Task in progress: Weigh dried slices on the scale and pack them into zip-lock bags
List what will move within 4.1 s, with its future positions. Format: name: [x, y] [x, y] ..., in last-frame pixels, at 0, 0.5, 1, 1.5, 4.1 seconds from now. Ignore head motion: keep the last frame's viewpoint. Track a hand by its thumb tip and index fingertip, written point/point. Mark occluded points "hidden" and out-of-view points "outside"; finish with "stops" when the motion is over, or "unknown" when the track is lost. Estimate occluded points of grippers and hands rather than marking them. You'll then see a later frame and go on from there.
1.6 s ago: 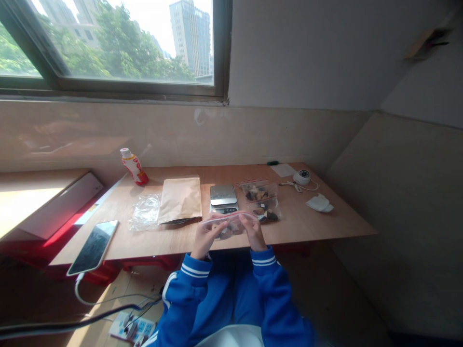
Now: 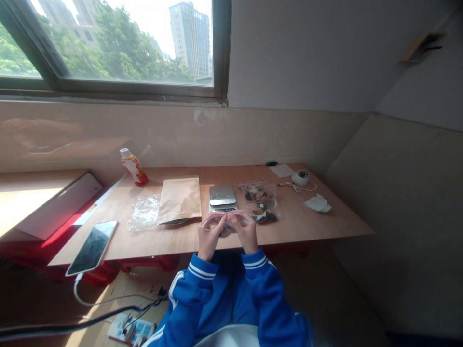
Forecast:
clear zip-lock bag of dried slices: [226, 226] [227, 225] [240, 227] [270, 216] [266, 207]
right hand: [230, 215]/[230, 215] [231, 215]/[230, 215] [264, 205]/[257, 221] [278, 208]/[289, 205] unknown

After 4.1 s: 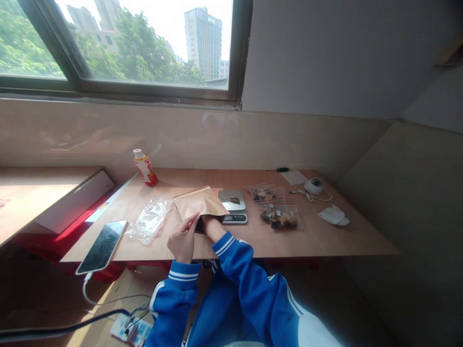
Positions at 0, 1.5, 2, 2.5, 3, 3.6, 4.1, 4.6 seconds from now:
brown dried slice: hidden hidden hidden hidden [202, 214] [227, 194] stops
left hand: [197, 218]/[195, 214] [189, 209]/[186, 206] [188, 218]/[186, 214] [189, 218]/[187, 213] [190, 210]/[187, 207] [189, 213]/[186, 209] stops

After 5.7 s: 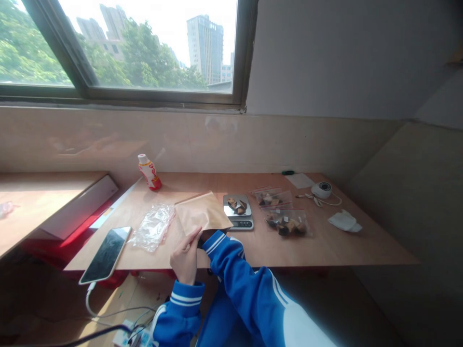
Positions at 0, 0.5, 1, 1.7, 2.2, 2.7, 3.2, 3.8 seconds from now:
left hand: [200, 233]/[198, 227] [198, 230]/[196, 225] [196, 227]/[194, 221] [195, 224]/[192, 219] [195, 224]/[194, 219] [197, 225]/[195, 220] [194, 225]/[193, 219] [187, 221]/[185, 216]

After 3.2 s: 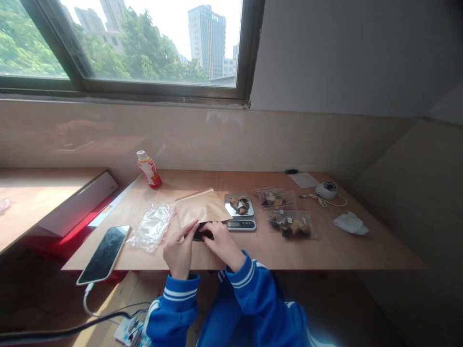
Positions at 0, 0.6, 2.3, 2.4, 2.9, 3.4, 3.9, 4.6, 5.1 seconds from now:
left hand: [195, 226]/[194, 221] [187, 223]/[184, 218] [193, 231]/[191, 225] [193, 230]/[191, 224] [193, 229]/[190, 223] [191, 230]/[189, 224] [192, 230]/[190, 224] [195, 229]/[193, 224] [197, 232]/[196, 226]

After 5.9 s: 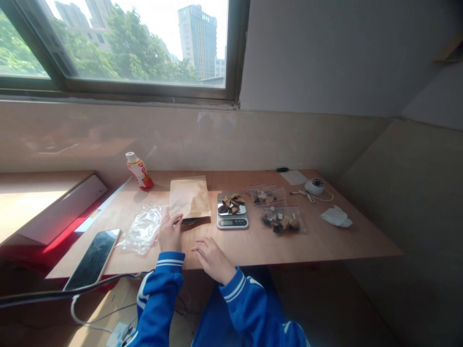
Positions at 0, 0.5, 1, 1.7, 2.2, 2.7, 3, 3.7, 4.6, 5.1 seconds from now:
clear zip-lock bag with red seal: [145, 227] [148, 225] [161, 220] [193, 213] [224, 221] [199, 220] [200, 220] [208, 222] stops
left hand: [179, 220]/[182, 215] [153, 234]/[153, 233] [175, 230]/[171, 232] [210, 235]/[206, 224] [218, 235]/[220, 232] [195, 226]/[195, 230] [195, 228]/[195, 230] [201, 226]/[202, 223] [201, 225]/[204, 226] [201, 226]/[201, 223]
right hand: [198, 252]/[190, 251] [203, 257]/[196, 259] [188, 240]/[186, 231] [213, 228]/[207, 229] [223, 229]/[223, 231] [233, 218]/[230, 210] [233, 213]/[231, 200] [238, 209]/[238, 202] [223, 206]/[219, 204] [221, 212]/[220, 207]

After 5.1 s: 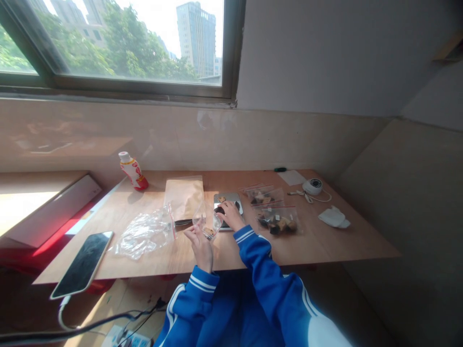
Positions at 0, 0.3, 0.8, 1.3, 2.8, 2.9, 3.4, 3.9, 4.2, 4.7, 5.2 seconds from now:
clear zip-lock bag with red seal: [205, 227] [205, 227] [205, 227] [206, 228] [205, 227] [205, 228] [210, 231] [216, 245] [221, 240] [225, 246] [227, 247]
handful of dried slices: [220, 207] [221, 208] [223, 207] [215, 201] [207, 228] [206, 228] [211, 230] hidden hidden hidden hidden
right hand: [218, 214]/[216, 208] [219, 215]/[218, 208] [224, 209]/[222, 205] [214, 205]/[218, 200] [237, 207]/[235, 202] [237, 206]/[235, 204] [232, 210]/[226, 204] [232, 218]/[230, 218] [243, 225]/[241, 222] [251, 228]/[245, 228] [256, 226]/[250, 226]

